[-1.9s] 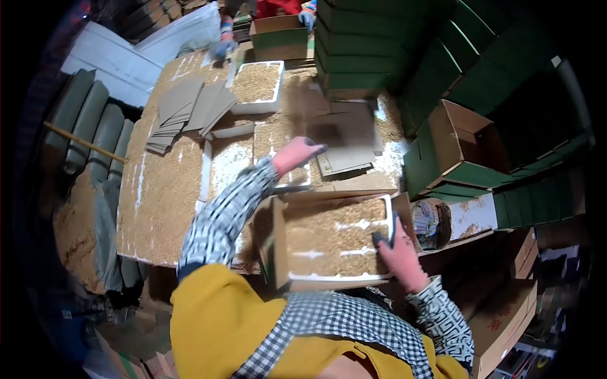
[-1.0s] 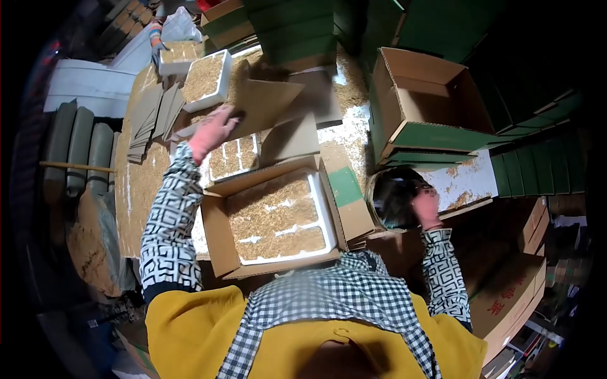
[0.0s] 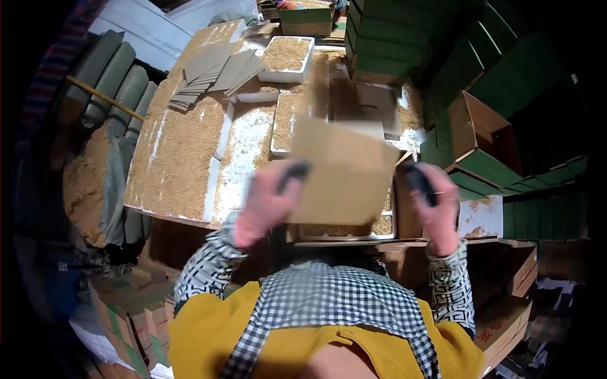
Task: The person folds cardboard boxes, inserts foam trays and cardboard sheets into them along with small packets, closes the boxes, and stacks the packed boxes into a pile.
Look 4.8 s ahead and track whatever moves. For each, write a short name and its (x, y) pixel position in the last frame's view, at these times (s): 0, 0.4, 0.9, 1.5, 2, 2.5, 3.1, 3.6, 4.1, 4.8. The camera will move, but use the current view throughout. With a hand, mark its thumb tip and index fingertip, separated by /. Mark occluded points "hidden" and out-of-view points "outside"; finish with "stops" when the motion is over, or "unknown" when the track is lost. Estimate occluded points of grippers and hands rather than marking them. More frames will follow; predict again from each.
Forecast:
brown cardboard sheet: (340, 172) (288, 132) (352, 165) (315, 148) (328, 144) (347, 144) (322, 151) (371, 193) (349, 207) (324, 210)
small colorful packet: hidden (350, 199) (471, 187) (346, 193) (367, 198) (362, 191) (327, 211) hidden hidden hidden
small orange and dark packet: hidden hidden hidden hidden hidden hidden (355, 191) (437, 206) hidden hidden
left hand: (292, 180)/(296, 161) (237, 156)/(237, 141) (288, 174)/(288, 161) (255, 181)/(254, 165) (267, 163)/(269, 150) (285, 160)/(285, 146) (259, 177)/(260, 161) (333, 202)/(332, 179) (331, 224)/(325, 207) (307, 214)/(306, 207)
right hand: (401, 193)/(404, 169) (378, 201)/(370, 185) (462, 206)/(468, 193) (358, 182)/(360, 175) (382, 198)/(381, 185) (379, 201)/(378, 185) (374, 195)/(370, 180) (449, 215)/(461, 203) (375, 212)/(371, 195) (386, 218)/(399, 194)

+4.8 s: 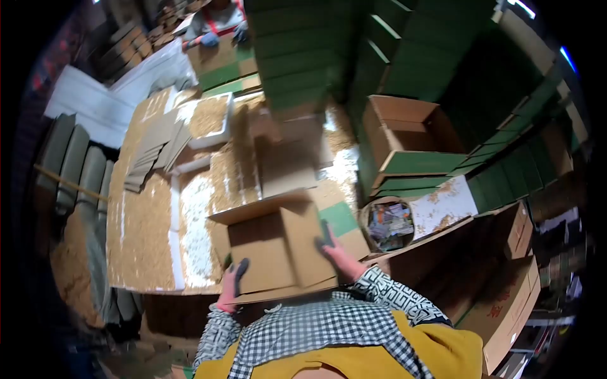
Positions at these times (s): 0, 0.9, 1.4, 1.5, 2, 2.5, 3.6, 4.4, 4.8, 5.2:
green and brown cardboard box: (277, 246) (421, 128) (419, 122) stops
brown cardboard sheet: (261, 256) (404, 129) hidden hidden hidden hidden hidden hidden hidden hidden
green and brown cardboard box: (337, 216) (337, 216) (337, 216) (337, 216) (241, 245) (240, 237) (273, 217) (282, 215) (287, 213) (289, 216)
white foam tray with husks: (234, 177) (234, 177) (234, 177) (234, 177) (234, 177) (234, 177) (234, 177) (221, 180) (201, 191) (203, 188)
left hand: (247, 263)/(248, 257) (391, 189)/(379, 156) (379, 198)/(363, 171) (342, 207)/(325, 177) (195, 234)/(187, 225) (191, 232)/(197, 219) (169, 216)/(197, 195) (202, 208)/(202, 195) (187, 206)/(176, 212) (186, 207)/(183, 205)
right hand: (321, 248)/(330, 220) (461, 149)/(457, 139) (445, 184)/(437, 181) (450, 196)/(443, 189) (335, 180)/(337, 178) (330, 169)/(342, 147) (308, 205)/(307, 179) (305, 195)/(301, 161) (307, 199)/(308, 163) (305, 204)/(311, 171)

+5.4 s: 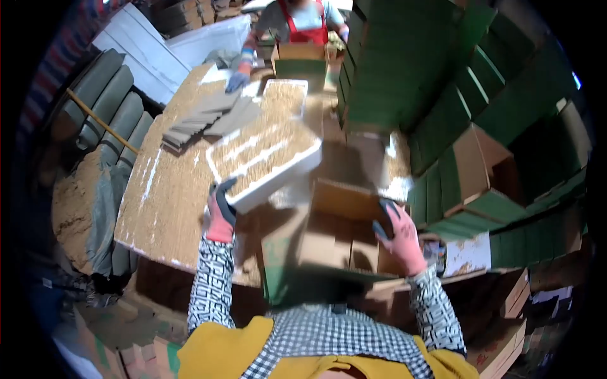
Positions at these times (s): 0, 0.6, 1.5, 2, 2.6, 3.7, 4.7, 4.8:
green and brown cardboard box: (351, 235) (326, 230) (333, 248) (333, 248) (333, 248) (467, 145) (501, 160) (501, 160)
white foam tray with husks: (264, 159) (401, 234) (349, 239) (349, 239) hidden hidden hidden hidden
brown cardboard sheet: (349, 166) (349, 169) (348, 173) (309, 175) (354, 241) (471, 150) hidden hidden
green and brown cardboard box: (282, 261) (282, 261) (282, 261) (282, 261) (282, 261) (282, 261) (327, 244) (325, 243)
left hand: (234, 188)/(234, 181) (318, 221)/(314, 207) (330, 193)/(345, 186) (283, 185)/(287, 174) (356, 275)/(367, 261) (354, 169)/(359, 148) (264, 221)/(247, 221) (271, 220)/(258, 212)
right hand: (375, 233)/(385, 204) (448, 253)/(449, 230) (422, 254)/(437, 239) (446, 257)/(450, 250) (402, 252)/(405, 229) (555, 203)/(559, 168) (399, 220)/(407, 206) (373, 217)/(393, 210)

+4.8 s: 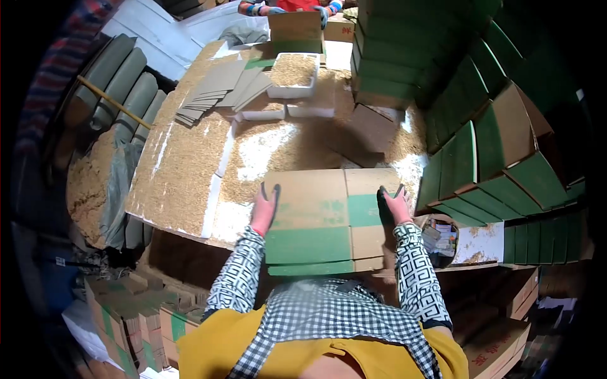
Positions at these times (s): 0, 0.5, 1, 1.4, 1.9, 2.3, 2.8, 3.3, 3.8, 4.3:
green and brown cardboard box: (332, 216) (321, 191) (353, 225) (337, 230) (356, 217) (358, 220) (346, 220) (350, 246) (333, 231) (330, 238)
white foam tray with husks: (190, 204) (190, 204) (190, 204) (190, 204) (190, 204) (192, 207) (223, 180) (383, 197) (326, 225) (337, 225)
brown cardboard sheet: (370, 130) (370, 130) (370, 130) (370, 130) (370, 130) (370, 130) (370, 130) (370, 130) (370, 130) (342, 136)
left hand: (276, 189)/(265, 182) (225, 141)/(236, 137) (319, 317)/(338, 268) (295, 246)/(290, 234) (305, 209)/(295, 192) (185, 219)/(180, 230) (185, 213)/(188, 200) (307, 189)/(304, 170) (326, 135)/(317, 131) (323, 136)/(316, 132)
right hand: (383, 191)/(404, 186) (419, 178)/(420, 177) (388, 205)/(410, 167) (385, 294)/(375, 283) (423, 187)/(412, 179) (373, 213)/(387, 177) (368, 212)/(374, 185) (438, 246)/(438, 224) (362, 249)/(389, 225) (423, 236)/(437, 226)

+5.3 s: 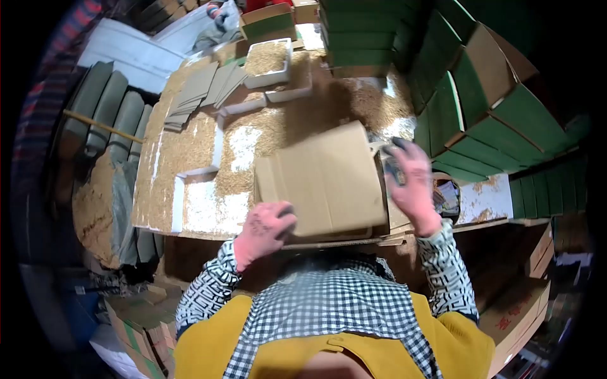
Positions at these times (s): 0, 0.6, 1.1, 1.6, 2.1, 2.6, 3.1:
green and brown cardboard box: (327, 213) (320, 203) (407, 111) (557, 89) (524, 60) stops
brown cardboard sheet: (322, 185) (305, 204) (386, 96) (540, 69) hidden hidden hidden
green and brown cardboard box: (258, 201) (258, 201) (258, 201) (258, 201) (258, 201) (314, 198) (294, 172)
left hand: (288, 230)/(290, 223) (283, 212)/(265, 186) (304, 122)/(305, 104) (500, 135)/(499, 97) (446, 139)/(440, 99) (261, 182)/(249, 175) (205, 143)/(214, 131)
right hand: (385, 173)/(387, 148) (345, 224)/(335, 201) (518, 141)/(518, 94) (584, 139)/(581, 127) (574, 140)/(573, 135) (369, 161)/(392, 164) (399, 144)/(404, 127)

